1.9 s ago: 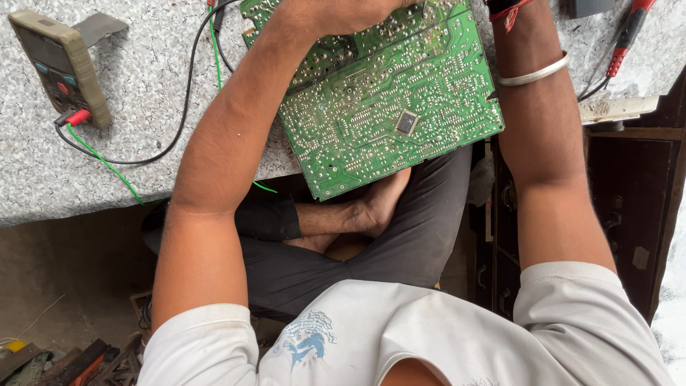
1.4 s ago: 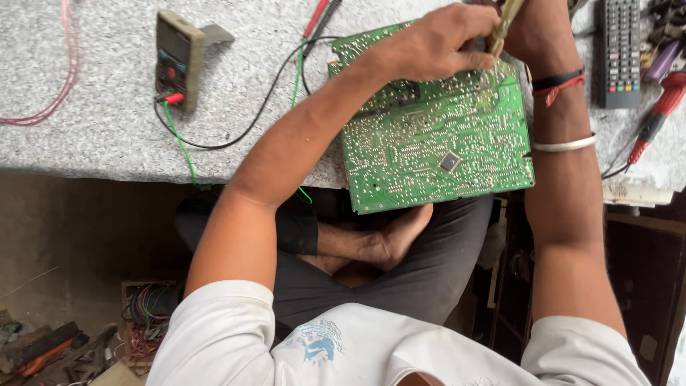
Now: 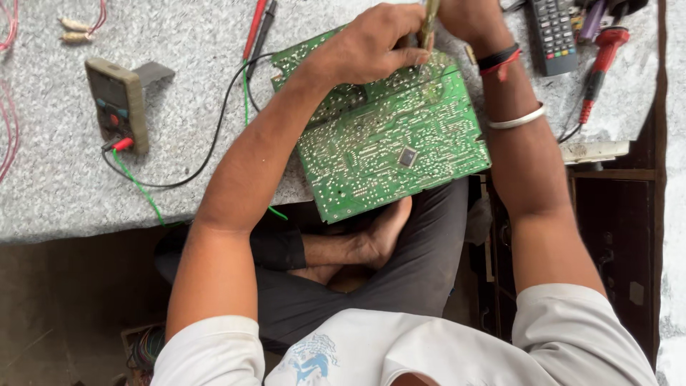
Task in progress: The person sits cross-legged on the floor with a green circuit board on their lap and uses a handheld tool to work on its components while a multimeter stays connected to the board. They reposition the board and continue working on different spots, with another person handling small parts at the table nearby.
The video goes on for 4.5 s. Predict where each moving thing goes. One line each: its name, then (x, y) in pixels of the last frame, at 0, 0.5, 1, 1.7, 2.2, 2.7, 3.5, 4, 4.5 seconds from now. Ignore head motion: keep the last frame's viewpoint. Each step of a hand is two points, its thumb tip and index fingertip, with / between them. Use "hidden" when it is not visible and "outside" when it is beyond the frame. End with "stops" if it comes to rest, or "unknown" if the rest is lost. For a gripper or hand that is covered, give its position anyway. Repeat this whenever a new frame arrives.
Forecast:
translucent yellowish tester screwdriver: hidden hidden (423, 3) outside outside outside (438, 5) stops

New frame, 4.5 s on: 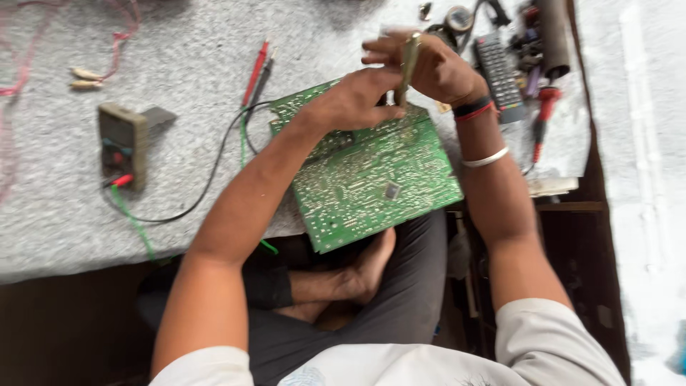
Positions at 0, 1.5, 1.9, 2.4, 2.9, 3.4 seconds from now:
translucent yellowish tester screwdriver: (407, 71) (394, 61) (401, 58) (409, 53) (416, 56) (421, 65)
left hand: (402, 116)/(400, 100) (388, 120)/(382, 102) (392, 116)/(383, 100) (400, 113)/(392, 92) (406, 110)/(396, 93) (404, 112)/(398, 95)
right hand: (442, 72)/(387, 36) (381, 70)/(378, 40) (394, 63)/(398, 45) (404, 60)/(408, 44) (413, 56)/(406, 26) (430, 18)/(417, 36)

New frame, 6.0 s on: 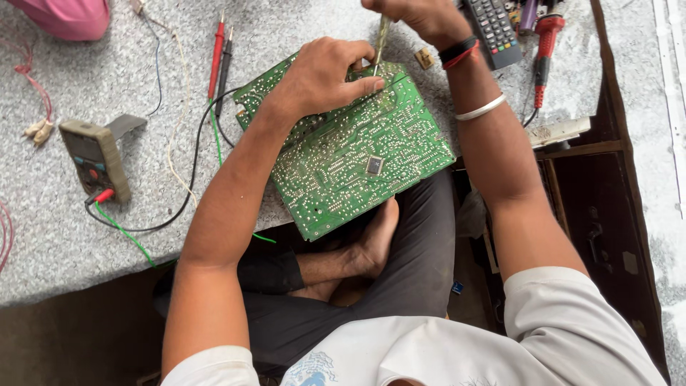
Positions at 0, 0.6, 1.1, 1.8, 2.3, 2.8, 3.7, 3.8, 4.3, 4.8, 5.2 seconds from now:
translucent yellowish tester screwdriver: hidden (385, 34) (394, 30) (400, 21) (402, 25) (404, 32) (402, 34) (403, 35) (404, 30) (394, 34) (394, 39)
left hand: (379, 86)/(370, 59) (382, 86)/(369, 62) (385, 85)/(376, 61) (388, 83)/(381, 59) (387, 84)/(381, 59) (394, 88)/(383, 63) (388, 82)/(385, 55) (388, 83)/(384, 57) (384, 85)/(379, 59) (376, 89)/(373, 62) (375, 92)/(371, 64)

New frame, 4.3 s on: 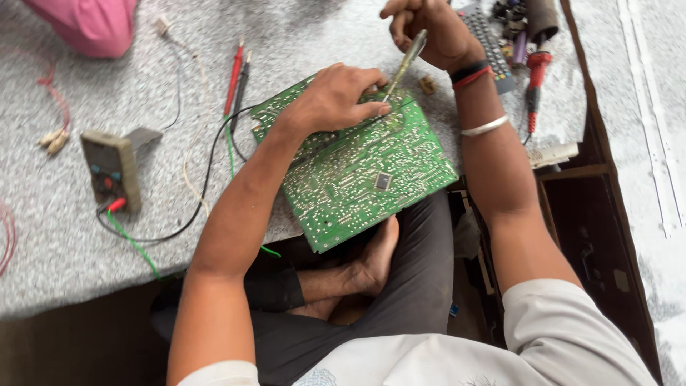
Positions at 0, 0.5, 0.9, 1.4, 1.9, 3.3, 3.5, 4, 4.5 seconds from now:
translucent yellowish tester screwdriver: (406, 62) (397, 65) (397, 70) (404, 60) (398, 55) (394, 58) (394, 57) (388, 64) (386, 62)
left hand: (386, 110)/(382, 87) (380, 114)/(377, 89) (379, 116)/(375, 91) (386, 110)/(380, 88) (392, 106)/(377, 91) (391, 101)/(376, 90) (392, 102)/(375, 89) (387, 108)/(366, 100) (377, 114)/(358, 106)
right hand: outside/(382, 16) (399, 2)/(366, 29) (399, 17)/(369, 44) (428, 6)/(382, 38) (394, 41)/(384, 35) (391, 43)/(377, 37) (391, 45)/(376, 40) (389, 36)/(363, 33) (379, 19)/(366, 20)

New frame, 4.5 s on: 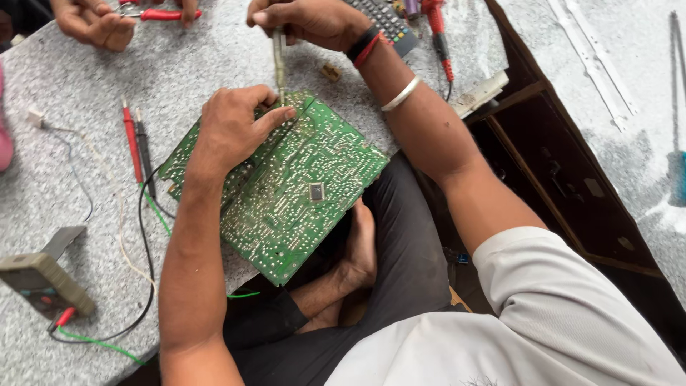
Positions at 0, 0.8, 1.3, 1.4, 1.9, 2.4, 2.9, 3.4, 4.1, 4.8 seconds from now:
translucent yellowish tester screwdriver: (280, 59) (303, 51) (306, 46) (302, 45) (293, 45) (298, 50) (298, 50) (298, 51) (285, 61) (271, 71)
left hand: (294, 115)/(274, 112) (308, 100)/(284, 96) (313, 95)/(285, 97) (312, 95)/(285, 97) (312, 97)/(288, 95) (312, 98)/(287, 96) (312, 99)/(287, 95) (310, 99)/(286, 95) (290, 119)/(273, 109) (280, 120)/(262, 117)
right hand: (249, 18)/(239, 24) (279, 26)/(273, 28) (281, 17)/(273, 20) (280, 3)/(269, 15) outside/(260, 12) (274, 10)/(260, 27) (273, 6)/(258, 26) (273, 15)/(255, 28) (247, 41)/(227, 44) (235, 66)/(212, 63)

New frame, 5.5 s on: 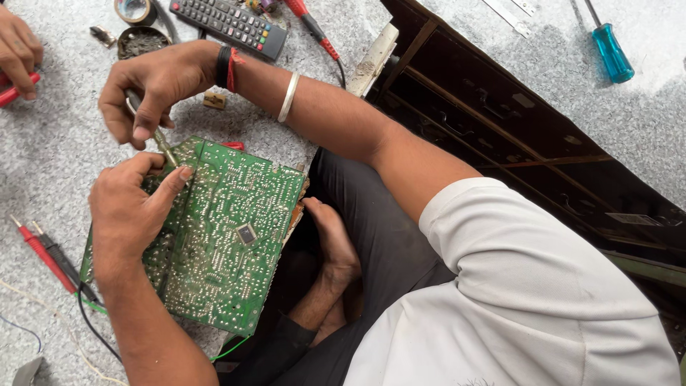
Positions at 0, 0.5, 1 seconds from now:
translucent yellowish tester screwdriver: (153, 131) (152, 119) (151, 108)
left hand: (189, 170)/(166, 167) (193, 165)/(169, 162) (194, 152)/(170, 150)
right hand: (134, 154)/(118, 151) (142, 142)/(109, 133) (156, 114)/(97, 108)

